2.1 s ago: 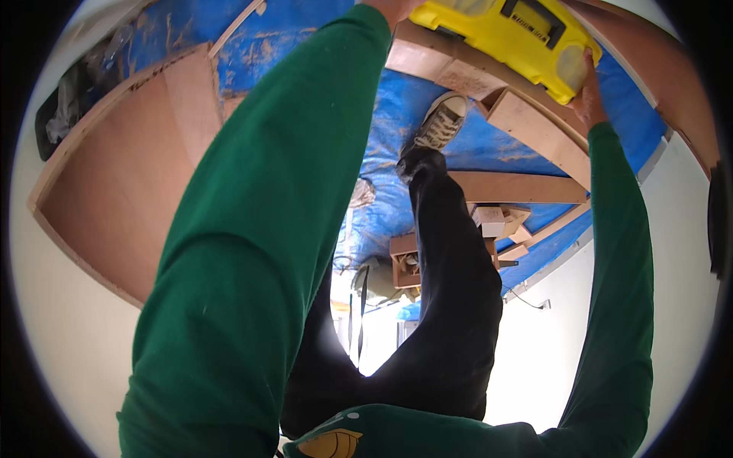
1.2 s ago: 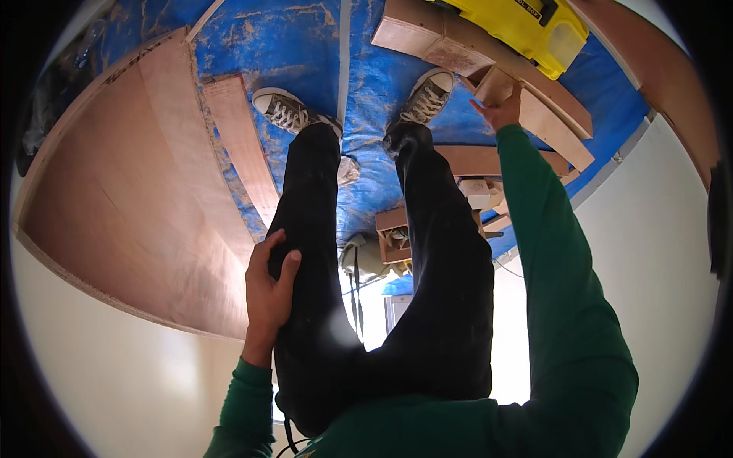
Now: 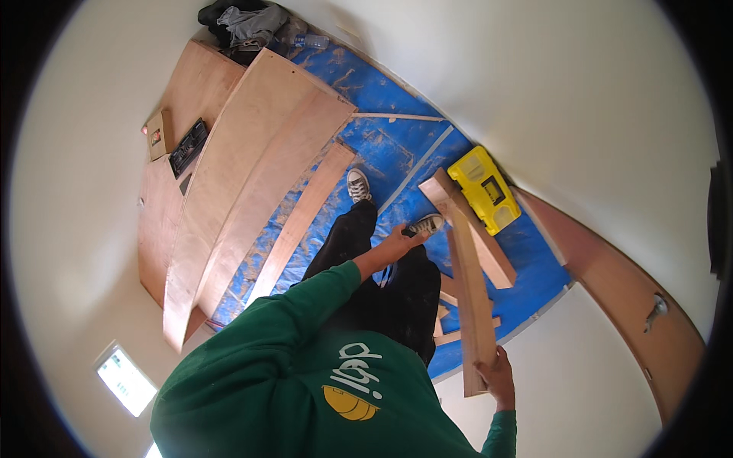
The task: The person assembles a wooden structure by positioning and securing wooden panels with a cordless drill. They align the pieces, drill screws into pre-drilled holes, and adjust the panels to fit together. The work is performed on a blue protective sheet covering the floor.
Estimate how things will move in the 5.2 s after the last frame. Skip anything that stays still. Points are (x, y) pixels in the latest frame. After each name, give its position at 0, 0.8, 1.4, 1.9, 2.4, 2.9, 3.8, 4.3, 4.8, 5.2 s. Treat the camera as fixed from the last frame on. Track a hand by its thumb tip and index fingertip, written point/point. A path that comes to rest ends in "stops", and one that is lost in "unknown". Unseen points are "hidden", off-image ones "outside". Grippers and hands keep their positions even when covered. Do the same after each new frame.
short L-shaped plywood piece: (472, 300) (366, 154) (366, 120) (358, 126) (362, 117) (299, 145) (391, 115) (364, 115) (360, 123) (340, 116)
left hand: (426, 232)/(403, 224) (331, 119)/(363, 113) (325, 94)/(344, 95) (311, 97)/(326, 99) (279, 72)/(307, 68) (272, 92)/(296, 85) (333, 49)/(337, 54) (320, 77)/(329, 78) (326, 114)/(309, 112) (279, 64)/(263, 53)
right hand: (475, 366)/(489, 349) (460, 294)/(495, 258) (462, 221)/(479, 209) (462, 219)/(468, 206) (486, 253)/(521, 181) (347, 342)/(418, 240) (519, 173)/(498, 183) (479, 196)/(470, 191) (456, 215)/(469, 196) (442, 212)/(457, 192)

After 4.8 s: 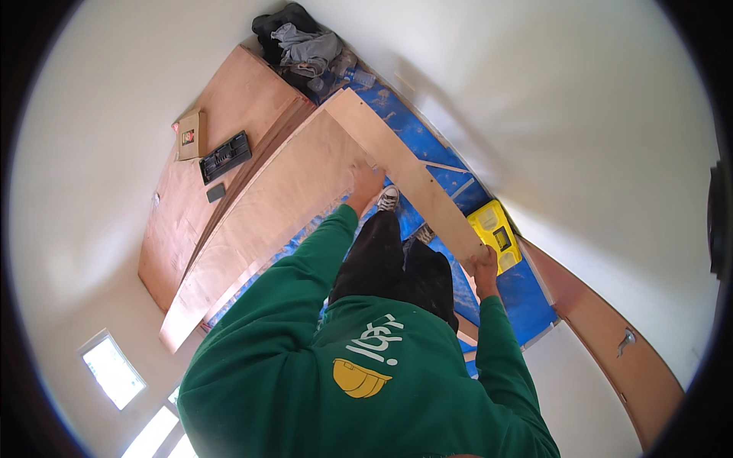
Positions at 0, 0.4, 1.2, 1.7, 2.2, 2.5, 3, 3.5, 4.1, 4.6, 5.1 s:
short L-shaped plywood piece: (407, 172) (400, 171) (398, 181) (406, 186) (372, 155) (371, 127) (416, 38) (428, 39) (405, 38) (398, 17) (424, 11)
open cardboard screw box: hidden hidden (423, 333) (423, 333) (423, 333) (423, 333) (423, 333) (412, 328) (414, 310) (426, 249) (426, 249)
left hand: (382, 161)/(364, 154) (343, 103)/(327, 87) (329, 100)/(323, 94) (359, 106)/(355, 88) (346, 83)/(343, 71) (350, 72)/(344, 66) (359, 54)/(356, 34) (367, 53)/(363, 34) (337, 39)/(334, 30) (343, 40)/(339, 21) (357, 36)/(352, 18)
right hand: (474, 260)/(486, 245) (465, 256)/(478, 241) (460, 256)/(470, 246) (456, 245)/(479, 247) (400, 319)/(400, 324) (351, 345)/(347, 349) (396, 342)/(388, 359) (409, 332)/(411, 326) (387, 310)/(387, 307) (401, 255)/(397, 253) (389, 340)/(387, 342)

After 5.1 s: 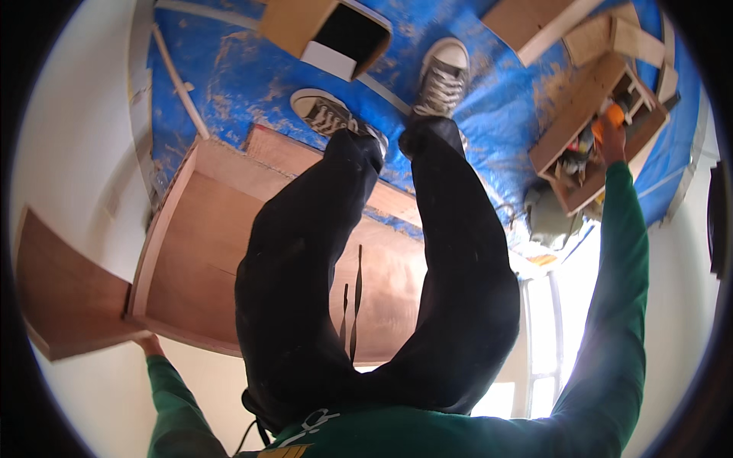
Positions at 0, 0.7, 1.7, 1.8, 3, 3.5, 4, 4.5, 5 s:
short L-shaped plywood piece: (71, 292) (86, 259) (85, 252) (85, 252) (81, 275) (184, 159) (137, 266) (136, 330) (145, 302)
long plywood cabinet frame: (218, 252) (218, 252) (218, 252) (218, 252) (218, 252) (218, 252) (218, 252) (236, 311) (263, 361)
orange cordless drill: (610, 118) (456, 54) (470, 78) (470, 78) (470, 78) (453, 108) (234, 413) (122, 339) (108, 324)
left hand: (115, 316)/(113, 310) (130, 319)/(132, 311) (131, 320)/(131, 312) (131, 320)/(131, 312) (130, 321)/(128, 314) (135, 300)/(137, 288) (137, 311)/(135, 295) (137, 317)/(137, 302) (132, 309)/(128, 296)
right hand: (600, 111)/(601, 113) (457, 75)/(479, 52) (372, 34)/(374, 30) (371, 34)/(372, 30) (476, 92)/(479, 64) (485, 126)/(492, 101) (270, 417)/(247, 391) (149, 351)/(142, 343) (137, 335)/(131, 324)

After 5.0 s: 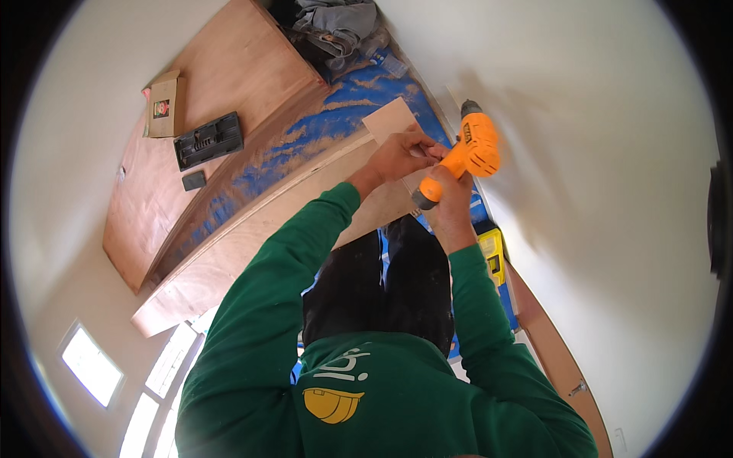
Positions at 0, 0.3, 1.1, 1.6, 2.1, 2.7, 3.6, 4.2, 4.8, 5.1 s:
short L-shaped plywood piece: (410, 143) (449, 202) (435, 200) (434, 209) (431, 221) (432, 213) (435, 214) (433, 203) (429, 213) (431, 219)
long plywood cabinet frame: (258, 229) (258, 229) (258, 229) (337, 206) (286, 212) (286, 209) (284, 212) (282, 220) (269, 229) (264, 231)
orange cordless drill: (473, 147) (450, 136) (470, 229) (479, 240) (472, 246) (464, 216) (467, 216) (501, 213) (457, 210) (454, 190)
black screw: (439, 159) (423, 142) (400, 111) (386, 94) (395, 116) (401, 131) stops
left hand: (434, 164)/(436, 149) (433, 152)/(434, 137) (407, 126)/(410, 122) (386, 103)/(380, 98) (392, 120)/(390, 115) (390, 139)/(393, 127) (390, 142)/(393, 128) (387, 137)/(390, 129) stops
right hand: (430, 169)/(434, 150) (414, 159)/(425, 139) (464, 249)/(479, 231) (469, 265)/(474, 251) (465, 260)/(461, 255) (459, 230)/(456, 232) (460, 230)/(457, 231) (487, 239)/(492, 229) (443, 235)/(446, 226) (443, 213)/(446, 204)

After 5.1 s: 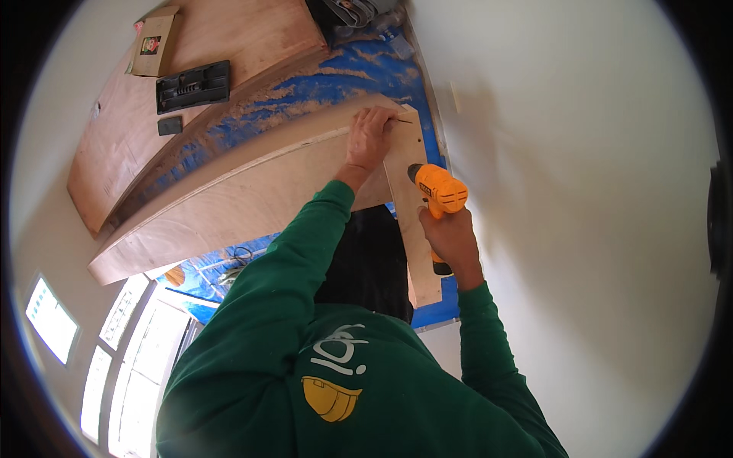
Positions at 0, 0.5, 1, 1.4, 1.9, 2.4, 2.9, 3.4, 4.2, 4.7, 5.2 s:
orange cordless drill: (440, 192) (436, 184) (443, 179) (443, 180) (442, 179) (442, 177) (466, 190) (460, 170) (447, 153) stops
black screw: (404, 121) (381, 147) (393, 140) (397, 144) (399, 139) (400, 138) (402, 132) (409, 130) stops
left hand: (391, 122)/(393, 116) (378, 155)/(379, 146) (394, 143)/(399, 147) (390, 134)/(399, 139) (393, 129)/(400, 131) (395, 130)/(401, 129) (395, 127)/(401, 124) (398, 127)/(403, 123) (401, 128)/(406, 124) stops
right hand: (425, 213)/(429, 203) (429, 205)/(430, 199) (435, 203)/(434, 191) (434, 203)/(433, 193) (432, 202)/(434, 196) (432, 201)/(433, 195) (438, 210)/(441, 200) (435, 193)/(439, 182) (433, 179)/(436, 168) (435, 183)/(436, 174) (432, 177)/(434, 171)

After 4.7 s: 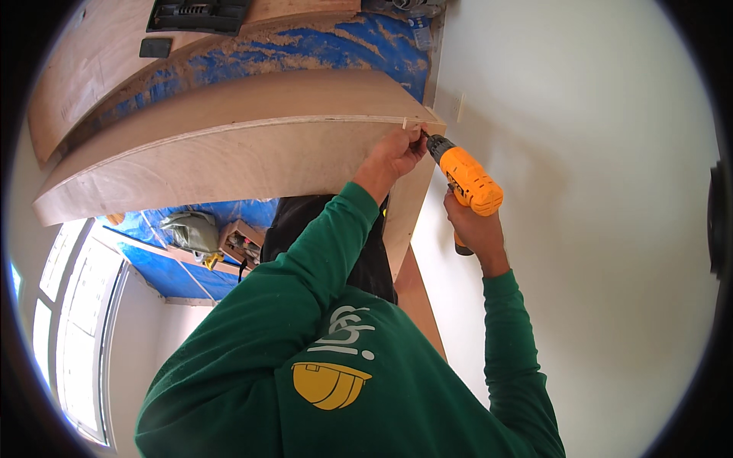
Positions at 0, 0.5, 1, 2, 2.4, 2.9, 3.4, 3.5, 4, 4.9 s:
long plywood cabinet frame: (223, 143) (223, 143) (223, 143) (234, 142) (233, 144) (239, 141) (242, 140) (242, 139) (247, 137) (259, 128)
orange cordless drill: (467, 179) (467, 176) (462, 175) (461, 170) (461, 171) (459, 171) (457, 171) (455, 172) (453, 169) (425, 295)
left hand: (416, 125)/(422, 123) (416, 126)/(421, 124) (415, 142)/(415, 148) (411, 146)/(393, 109) (414, 146)/(394, 109) (414, 144)/(400, 112) (413, 144)/(402, 114) (413, 144)/(402, 114) (413, 144)/(404, 116) (444, 98)/(437, 110)
right hand: (449, 197)/(449, 188) (449, 192)/(449, 186) (445, 194)/(448, 185) (447, 191)/(453, 181) (450, 191)/(454, 178) (453, 190)/(457, 171) (450, 188)/(464, 178) (451, 188)/(465, 178) (453, 186)/(463, 173) (409, 304)/(413, 296)

